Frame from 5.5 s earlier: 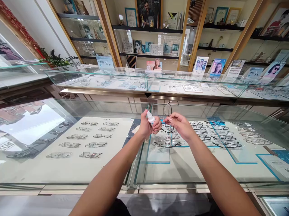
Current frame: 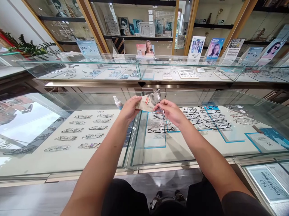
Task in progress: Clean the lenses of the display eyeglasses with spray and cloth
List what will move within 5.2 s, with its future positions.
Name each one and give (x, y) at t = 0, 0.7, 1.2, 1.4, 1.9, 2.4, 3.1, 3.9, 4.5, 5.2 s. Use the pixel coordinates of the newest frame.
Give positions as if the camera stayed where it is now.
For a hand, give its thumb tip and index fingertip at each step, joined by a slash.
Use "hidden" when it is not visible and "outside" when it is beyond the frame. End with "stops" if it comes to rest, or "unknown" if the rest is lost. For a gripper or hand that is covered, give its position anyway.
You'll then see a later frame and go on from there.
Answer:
round thin-framed eyeglasses: (158, 104) (157, 105) (156, 107) (155, 106) (155, 107) (156, 107) (155, 108) (154, 110) (154, 110) (152, 111)
beige cleaning cloth: (146, 104) (151, 103) (152, 105) (150, 104) (150, 104) (153, 103) (151, 104) (151, 105) (150, 104) (149, 104)
left hand: (143, 98)/(139, 101) (151, 101)/(150, 102) (154, 104)/(148, 101) (153, 103)/(146, 98) (156, 104)/(153, 104) (154, 102)/(153, 105) (156, 104)/(153, 103) (149, 98)/(150, 107) (149, 98)/(150, 104) (151, 100)/(151, 104)
right hand: (158, 104)/(160, 107) (155, 106)/(157, 109) (155, 108)/(157, 110) (155, 108)/(156, 111) (154, 109)/(156, 112) (155, 109)/(157, 111) (154, 109)/(155, 111) (152, 111)/(152, 113) (150, 112)/(151, 111) (148, 113)/(150, 112)

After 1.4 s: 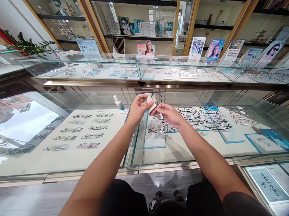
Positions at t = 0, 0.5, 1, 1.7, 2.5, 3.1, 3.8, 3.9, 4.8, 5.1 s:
round thin-framed eyeglasses: (156, 106) (156, 107) (157, 107) (156, 108) (154, 110) (154, 110) (152, 111) (151, 112) (156, 110) (153, 111)
left hand: (154, 103)/(147, 98) (157, 104)/(154, 104) (154, 102)/(153, 105) (157, 104)/(153, 103) (149, 98)/(151, 107) (150, 98)/(151, 104) (152, 100)/(152, 104) (148, 96)/(150, 106) (155, 104)/(156, 101) (150, 98)/(152, 105)
right hand: (156, 108)/(157, 111) (155, 109)/(157, 112) (156, 109)/(157, 111) (155, 110)/(156, 111) (152, 111)/(152, 113) (151, 112)/(152, 111) (149, 113)/(151, 112) (148, 114)/(151, 113) (154, 108)/(155, 111) (152, 111)/(152, 112)

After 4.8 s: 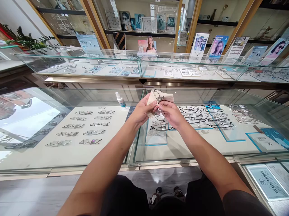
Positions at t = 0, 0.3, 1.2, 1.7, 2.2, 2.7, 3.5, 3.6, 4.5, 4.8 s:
round thin-framed eyeglasses: (158, 106) (155, 107) (161, 105) (167, 95) (165, 95) (164, 97) stops
beige cleaning cloth: (157, 98) (156, 101) (156, 97) (161, 105) (162, 106) (160, 111) (160, 112) (160, 111) (159, 112) (162, 112)
left hand: (158, 100)/(158, 98) (153, 94)/(154, 102) (149, 92)/(155, 95) (159, 99)/(163, 104) (166, 106)/(167, 102) (160, 100)/(162, 101) (164, 104)/(164, 102) (162, 102)/(163, 102) (162, 102)/(163, 101) (161, 101)/(165, 102)
right hand: (157, 105)/(157, 107) (154, 108)/(154, 109) (162, 101)/(162, 103) (168, 95)/(168, 96) (165, 98)/(165, 99) (162, 99)/(162, 101) (163, 99)/(162, 102) (162, 100)/(162, 102) (163, 100)/(163, 101) (165, 99)/(165, 101)

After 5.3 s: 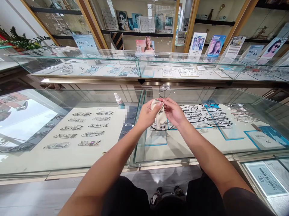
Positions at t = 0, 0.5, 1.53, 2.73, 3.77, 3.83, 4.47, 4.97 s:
round thin-framed eyeglasses: (164, 98) (168, 94) (153, 110) (158, 103) (166, 97) (166, 98) (160, 111) (156, 113)
beige cleaning cloth: (159, 113) (162, 107) hidden (160, 119) (158, 112) (156, 107) (154, 104) (152, 106)
left hand: (163, 103)/(163, 102) (157, 99)/(161, 103) unknown
right hand: (162, 100)/(162, 102) (169, 95)/(169, 97) (161, 112)/(153, 116) (160, 103)/(160, 103) (167, 98)/(167, 99) (168, 98)/(168, 99) (160, 107)/(161, 111) (156, 110)/(157, 112)

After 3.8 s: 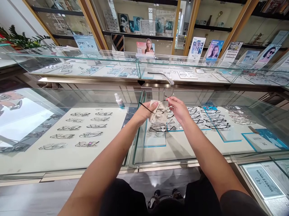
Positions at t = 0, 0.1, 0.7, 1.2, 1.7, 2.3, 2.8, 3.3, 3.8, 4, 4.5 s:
round thin-framed eyeglasses: (166, 99) (166, 100) (160, 113) (157, 114) (157, 112) (163, 104) (173, 96) (171, 98) (155, 103) (154, 102) (155, 92)
beige cleaning cloth: (158, 113) (156, 109) (154, 106) (152, 108) (155, 105) (145, 107) (150, 113) stops
left hand: (160, 102)/(159, 107) (156, 100)/(157, 105) (159, 108)/(157, 106) (155, 98)/(149, 109) (159, 106)/(156, 107) (146, 96)/(145, 104) (138, 99)/(138, 93) (162, 107)/(166, 106) (147, 94)/(146, 93) (143, 92)/(142, 92) (139, 92)/(138, 90)
right hand: (167, 100)/(167, 100) (168, 100)/(168, 100) (160, 109)/(160, 112) (156, 111)/(157, 113) (157, 111)/(158, 113) (164, 103)/(165, 104) (175, 94)/(174, 94) (174, 95)/(173, 95) (182, 93)/(179, 94) (179, 93)/(175, 96) (169, 97)/(168, 97)

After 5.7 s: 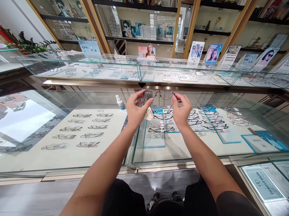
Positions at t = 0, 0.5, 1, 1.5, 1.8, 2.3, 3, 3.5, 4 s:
left hand: (153, 100)/(146, 91) (152, 102)/(140, 90) (152, 101)/(140, 91) (152, 101)/(141, 89) stops
right hand: (174, 97)/(172, 95) (167, 103)/(171, 88) (164, 102)/(170, 90) stops

